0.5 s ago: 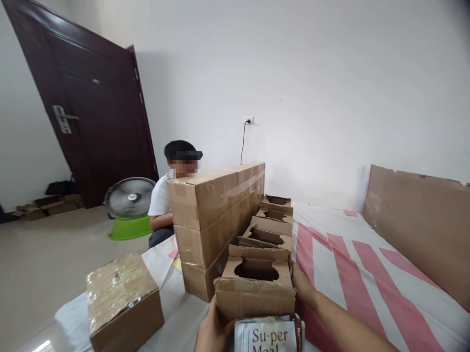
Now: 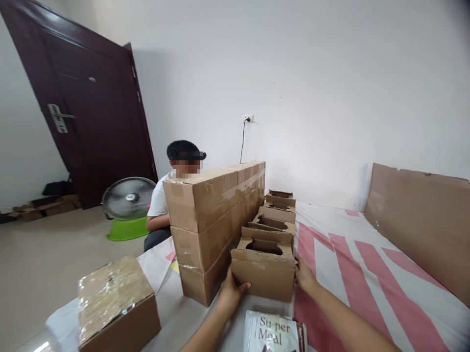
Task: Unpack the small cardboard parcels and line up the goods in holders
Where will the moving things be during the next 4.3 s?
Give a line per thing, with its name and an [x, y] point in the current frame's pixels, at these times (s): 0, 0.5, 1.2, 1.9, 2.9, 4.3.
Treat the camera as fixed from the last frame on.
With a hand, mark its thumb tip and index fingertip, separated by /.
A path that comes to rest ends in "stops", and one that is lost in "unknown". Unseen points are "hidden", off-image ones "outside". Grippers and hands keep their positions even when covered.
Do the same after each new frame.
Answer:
white Super Meal snack pouch: [273, 336] [273, 336] [273, 318] [271, 276] stops
open cardboard box with notched flaps: [264, 266] [268, 249] [283, 253] stops
left hand: [247, 283]/[238, 260] [252, 262]/[244, 255] [259, 297]/[253, 289] outside unknown

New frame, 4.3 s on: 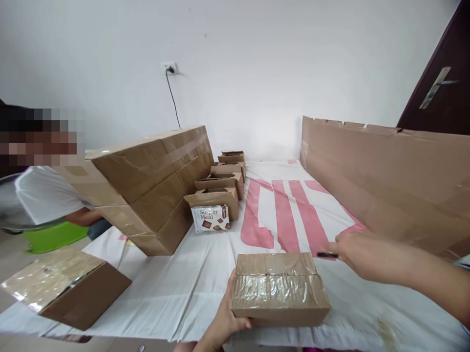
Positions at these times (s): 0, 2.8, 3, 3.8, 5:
green-handled utility knife: [344, 257] [317, 250] [313, 252] [326, 257] [363, 290]
right hand: [347, 258]/[330, 265] [308, 242]/[319, 251] [303, 250]/[316, 255] [318, 254]/[327, 264] [320, 288]/[315, 298]

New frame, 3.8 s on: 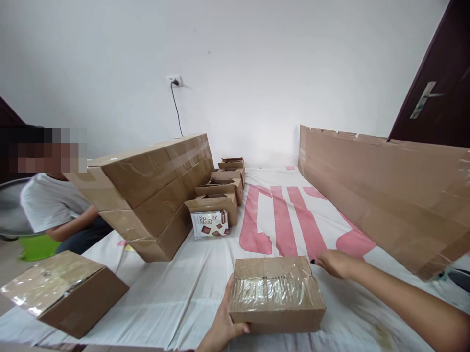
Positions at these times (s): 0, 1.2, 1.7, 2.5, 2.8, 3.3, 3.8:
small taped cardboard parcel: [276, 294] [275, 295] [276, 294] [276, 297] [279, 295] [286, 297] [284, 292]
green-handled utility knife: [323, 262] [355, 290] stops
strip of clear packing tape: hidden [309, 276] [298, 284] [301, 299] [324, 314] [354, 337] [386, 339]
right hand: [315, 259]/[324, 269] [315, 289]/[310, 299] [309, 290]/[303, 298] [310, 300]/[304, 315] [336, 324]/[333, 335] [366, 336]/[367, 350] [397, 350]/[394, 339]

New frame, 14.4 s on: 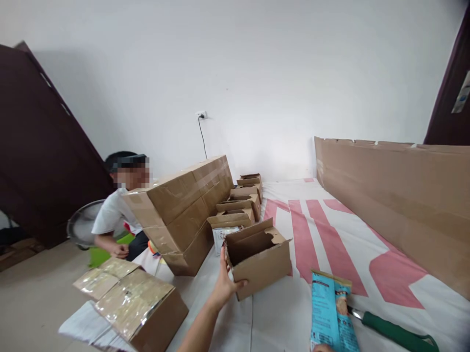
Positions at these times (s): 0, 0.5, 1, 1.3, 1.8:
small taped cardboard parcel: [257, 259] [219, 256] stops
blue snack pouch: hidden hidden [331, 318] [306, 282] [292, 267]
left hand: [246, 277]/[222, 246] [230, 281]/[215, 275] outside/[317, 329] [291, 282]/[291, 276] [271, 272]/[272, 256]

